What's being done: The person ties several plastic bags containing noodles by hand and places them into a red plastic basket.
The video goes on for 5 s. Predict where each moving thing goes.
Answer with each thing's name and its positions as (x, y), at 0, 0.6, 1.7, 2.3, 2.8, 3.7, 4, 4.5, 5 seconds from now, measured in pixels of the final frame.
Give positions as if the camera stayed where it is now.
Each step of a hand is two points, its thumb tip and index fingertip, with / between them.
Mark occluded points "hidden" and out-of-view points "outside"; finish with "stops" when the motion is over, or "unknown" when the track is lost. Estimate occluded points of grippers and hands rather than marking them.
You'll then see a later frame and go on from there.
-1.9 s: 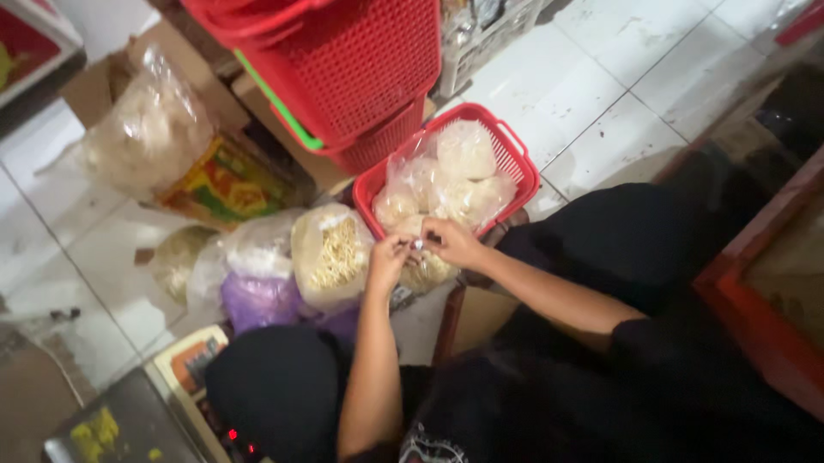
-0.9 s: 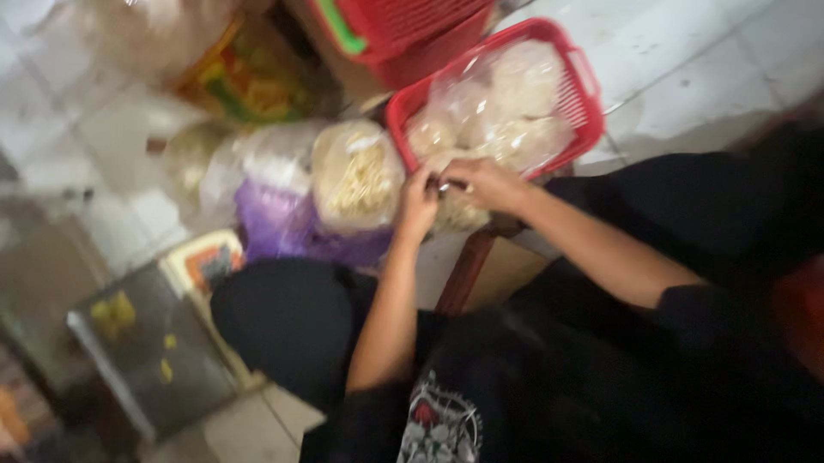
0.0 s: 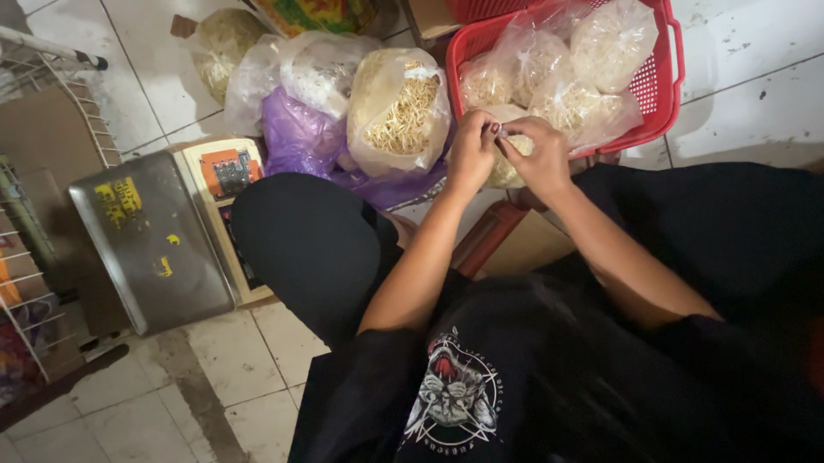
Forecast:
small clear bag of noodles: (506, 152) (499, 150) (486, 159) (492, 156) (500, 161) (500, 148) (497, 141) (530, 148) (515, 192)
left hand: (494, 127)/(491, 124) (496, 133)/(494, 111) (491, 122)/(485, 125) (484, 124)/(497, 125) (479, 124)/(491, 129) (480, 114)/(490, 114) (488, 129)/(497, 124) (507, 130)/(516, 114) (502, 192)/(512, 169)
right hand: (503, 140)/(507, 128) (496, 140)/(497, 133) (477, 146)/(486, 140) (480, 150)/(477, 141) (481, 150)/(477, 139) (481, 141)/(481, 124) (493, 140)/(495, 115) (502, 145)/(509, 140) (517, 184)/(516, 177)

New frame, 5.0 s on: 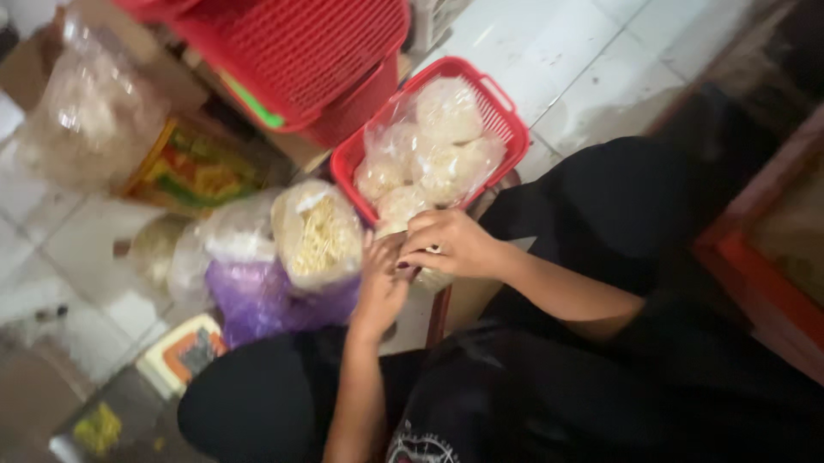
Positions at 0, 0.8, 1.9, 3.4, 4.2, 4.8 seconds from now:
small clear bag of noodles: (422, 260) (439, 295) (425, 251) (382, 162) stops
shallow red plastic basket: (431, 144) (431, 144) (431, 144) (436, 146) (450, 142) (470, 125)
left hand: (414, 264)/(413, 242) (447, 303)/(446, 281) (376, 260)/(378, 247) (368, 209)/(360, 198) (405, 220)/(392, 209) (449, 211)/(438, 183)
right hand: (408, 260)/(406, 255) (435, 289)/(437, 287) (437, 208)/(410, 229) (450, 112)/(449, 83) (484, 87)/(475, 81) (470, 136)/(468, 118)

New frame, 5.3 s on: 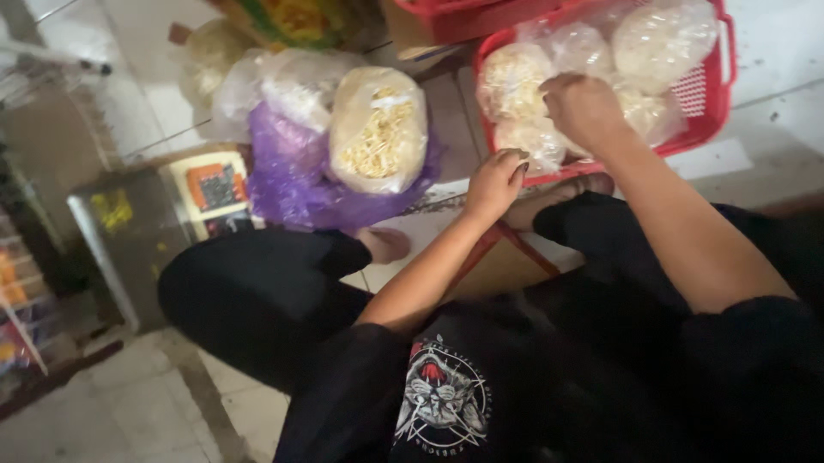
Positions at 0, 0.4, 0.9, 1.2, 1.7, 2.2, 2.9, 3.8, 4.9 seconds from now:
large translucent bag of noodles: (377, 130) (384, 146) (372, 169) (377, 186) (356, 202) (375, 198) (385, 196) (379, 200) (357, 197)
white plastic bag: (304, 87) (304, 87) (304, 87) (304, 87) (304, 87) (304, 87) (304, 87) (304, 87) (299, 166)
left hand: (522, 168)/(523, 157) (396, 193)/(399, 187) (331, 191)/(325, 179) (358, 171)/(363, 164) (385, 178)/(376, 166) (370, 179)/(382, 185) (382, 203)/(381, 201) (370, 189)/(376, 193) (332, 187)/(322, 194)
right hand: (551, 100)/(550, 96) (402, 136)/(393, 96) (373, 120)/(381, 121) (382, 153)/(374, 142) (361, 204)/(351, 198) (383, 204)/(385, 203) (397, 204)/(403, 202) (351, 173)/(354, 166) (313, 161)/(307, 149)

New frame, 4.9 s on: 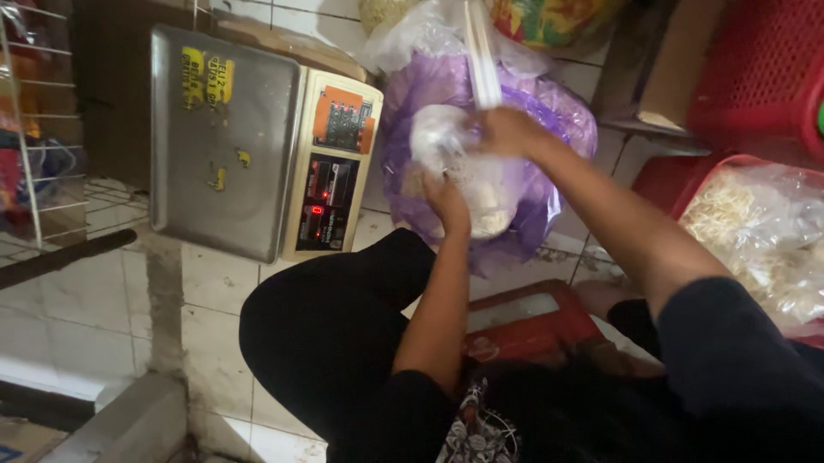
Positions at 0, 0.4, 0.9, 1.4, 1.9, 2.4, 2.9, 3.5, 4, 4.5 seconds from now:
large translucent bag of noodles: (470, 199) (480, 203) (475, 201) (453, 187) hidden hidden hidden hidden (492, 223) (474, 206)
white plastic bag: (461, 154) (461, 164) (477, 164) (502, 163) (490, 172) (481, 157) (475, 158) (507, 224) (518, 230) (649, 185)
crumpled clear plastic bag: (425, 39) (433, 61) (505, 49) (505, 49) (505, 49) (508, 54) hidden hidden hidden hidden
left hand: (449, 172)/(427, 168) (441, 181)/(421, 180) (449, 167)/(419, 162) (459, 167)/(458, 165) (439, 145)/(435, 141) (450, 136)/(422, 132) (447, 160)/(449, 158) (455, 179)/(453, 168) (484, 199)/(485, 188) (460, 202)/(449, 192)
right hand: (468, 150)/(464, 128) (460, 95)/(443, 70) (569, 155)/(570, 145) (495, 202)/(484, 179) (521, 144)/(514, 145) (536, 90)/(539, 81) (467, 171)/(470, 153) (517, 241)/(516, 207) (542, 223)/(539, 190) (602, 189)/(653, 149)

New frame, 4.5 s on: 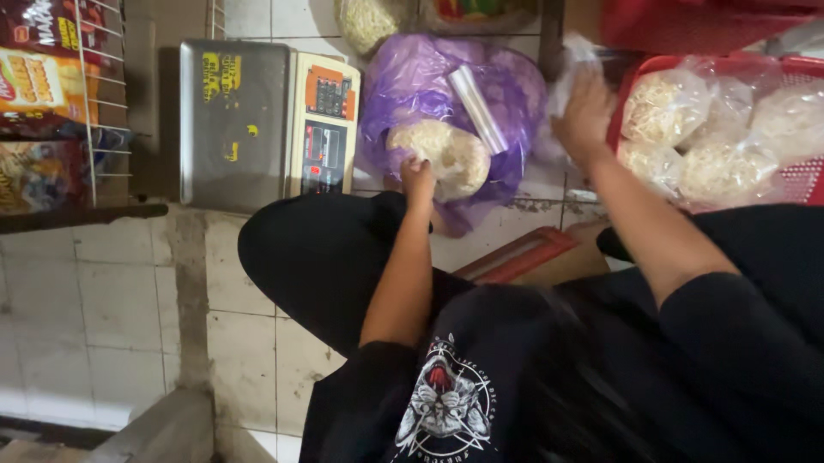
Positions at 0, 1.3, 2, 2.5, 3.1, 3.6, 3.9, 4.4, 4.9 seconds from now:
large translucent bag of noodles: (439, 158) (416, 128) stops
roll of clear plastic bags: (478, 109) (478, 109) (478, 109) (478, 109) (501, 88) (449, 169) (442, 142) (505, 55) (474, 44)
large purple plastic bag: (451, 122) (439, 127) (439, 112) (442, 105) (450, 116) (445, 100) (441, 98) (449, 97) (439, 90)
left hand: (428, 160)/(418, 155) (401, 125)/(401, 117) (399, 81)/(398, 76) (431, 142)/(422, 136) (419, 86)/(427, 85) (428, 79)/(412, 71) (422, 61)/(411, 57) (426, 63)/(421, 53) (402, 74)/(391, 30)
right hand: (548, 119)/(581, 70) (481, 142)/(477, 136) (474, 168)/(477, 170) (448, 129)/(448, 123) (499, 96)/(505, 80) (427, 175)/(415, 164) (432, 154)/(435, 137) (498, 61)/(500, 53) (465, 64)/(463, 23)

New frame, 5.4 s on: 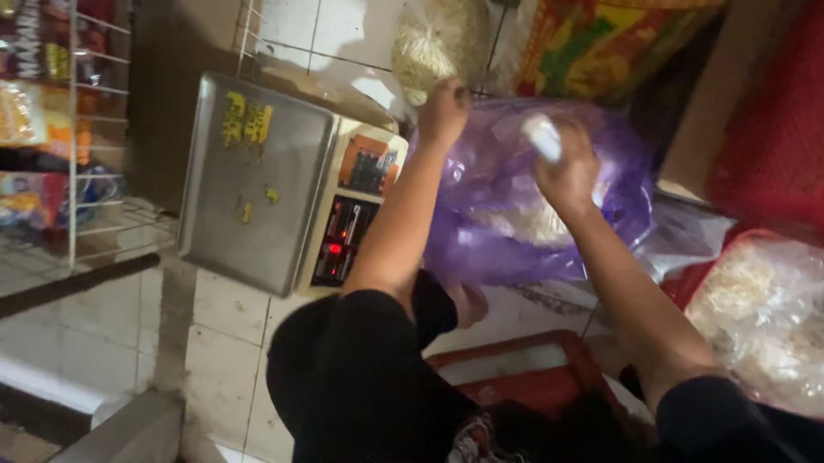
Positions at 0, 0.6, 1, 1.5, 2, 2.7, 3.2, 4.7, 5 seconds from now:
roll of clear plastic bags: (556, 152) (468, 72) (638, 127) (666, 297) (672, 300) (616, 295) (621, 290) (764, 351) (764, 351)
knotted bag of greenish-yellow noodles: (440, 49) (427, 53) (476, 40) (590, 170) (616, 187) (589, 191) (583, 193) (574, 176) (578, 186)
left hand: (468, 91)/(459, 86) (445, 60)/(437, 49) outside (583, 193)/(574, 174) (582, 218)/(575, 198) (594, 279)/(589, 271) (585, 236)/(575, 215) (557, 214)/(551, 204) (571, 224)/(562, 210)
right hand: (535, 158)/(545, 122) (462, 66)/(459, 52) (620, 121)/(630, 71) (645, 256)/(655, 240) (676, 254)/(674, 243) (609, 288)/(624, 285) (625, 278)/(623, 267) (646, 265)/(647, 254) (587, 216)/(575, 206)

